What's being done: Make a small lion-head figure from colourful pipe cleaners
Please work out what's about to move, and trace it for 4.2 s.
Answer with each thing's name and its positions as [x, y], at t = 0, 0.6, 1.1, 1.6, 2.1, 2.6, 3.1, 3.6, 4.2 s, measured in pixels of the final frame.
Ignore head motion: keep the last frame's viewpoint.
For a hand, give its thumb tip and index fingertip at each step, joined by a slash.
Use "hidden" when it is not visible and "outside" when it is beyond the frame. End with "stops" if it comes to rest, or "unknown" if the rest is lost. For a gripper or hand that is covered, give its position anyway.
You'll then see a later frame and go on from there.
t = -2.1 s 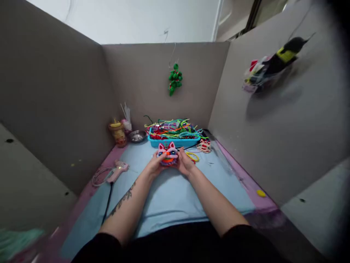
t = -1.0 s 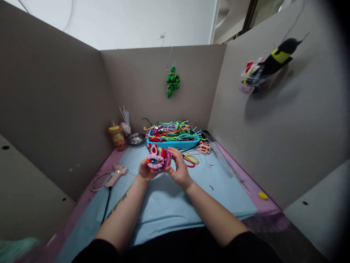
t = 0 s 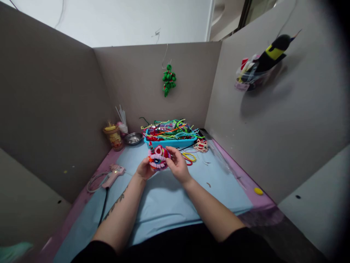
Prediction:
pipe-cleaner lion head: [158, 157] [157, 160] [158, 160] [163, 155] [163, 155] [163, 153] [163, 152] [164, 153] [163, 155]
rainbow-striped pipe-cleaner dome: hidden [162, 171] [163, 171] [168, 164] [166, 165] [169, 161] [169, 158] [172, 159] [171, 155]
left hand: [150, 159]/[159, 152] [152, 156]/[164, 155] [154, 156]/[166, 156] [158, 153]/[168, 153] unknown
right hand: [166, 160]/[166, 149] [166, 169]/[162, 162] [167, 169]/[165, 165] [169, 167]/[170, 154] [166, 170]/[172, 155] [174, 159]/[172, 151] [174, 156]/[171, 150] [176, 157]/[172, 151] [173, 150]/[165, 153]

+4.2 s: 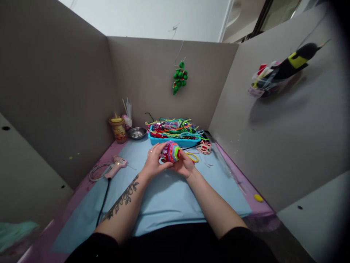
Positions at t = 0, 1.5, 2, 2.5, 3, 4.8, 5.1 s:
rainbow-striped pipe-cleaner dome: [176, 153] [170, 158] hidden hidden hidden [172, 151] [173, 152]
left hand: [172, 164]/[167, 144] [158, 147]/[154, 137] [159, 146]/[165, 145] [163, 150]/[162, 144] [160, 149]/[163, 150] unknown
right hand: [179, 148]/[169, 150] [172, 162]/[177, 151] [171, 161]/[175, 149] [175, 149]/[171, 150] [169, 154]/[168, 155] [170, 155]/[173, 145] [166, 158]/[171, 145]

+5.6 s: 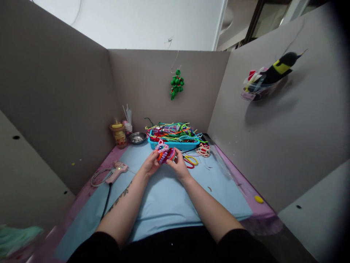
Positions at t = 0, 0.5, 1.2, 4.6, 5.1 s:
pipe-cleaner lion head: [163, 153] [147, 146] [92, 154] [152, 163] [152, 163]
rainbow-striped pipe-cleaner dome: [172, 155] [165, 169] [168, 165] stops
pink hot glue gun: [117, 172] [117, 172] [118, 171] [165, 167] [164, 167]
left hand: [160, 151]/[163, 148] [137, 144]/[145, 141] [64, 158]/[91, 146] [148, 164]/[153, 157] [148, 165]/[153, 157]
right hand: [167, 160]/[173, 148] [163, 175]/[163, 160] [103, 182]/[107, 183] [159, 175]/[156, 163] [158, 176]/[154, 162]

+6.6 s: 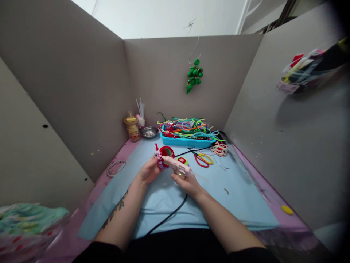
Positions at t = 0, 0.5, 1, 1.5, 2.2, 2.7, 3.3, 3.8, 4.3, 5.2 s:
pipe-cleaner lion head: [165, 156] [164, 155] [162, 155] [160, 154] [158, 152] stops
left hand: [159, 157]/[163, 151] [158, 156]/[162, 150] [157, 154]/[161, 149] [154, 153]/[159, 147] [150, 151]/[156, 147] stops
right hand: [171, 174]/[164, 161] [169, 176]/[163, 164] [169, 176]/[162, 164] [169, 178]/[162, 163] [169, 177]/[162, 162] [169, 176]/[163, 161] [170, 174]/[165, 158] [171, 173]/[166, 159] [171, 172]/[166, 158] [172, 169]/[169, 154]

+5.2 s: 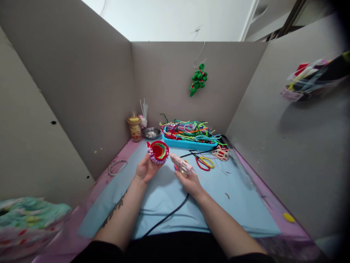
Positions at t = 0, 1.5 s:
left hand: [151, 152]/[156, 147] [156, 157]/[162, 151]

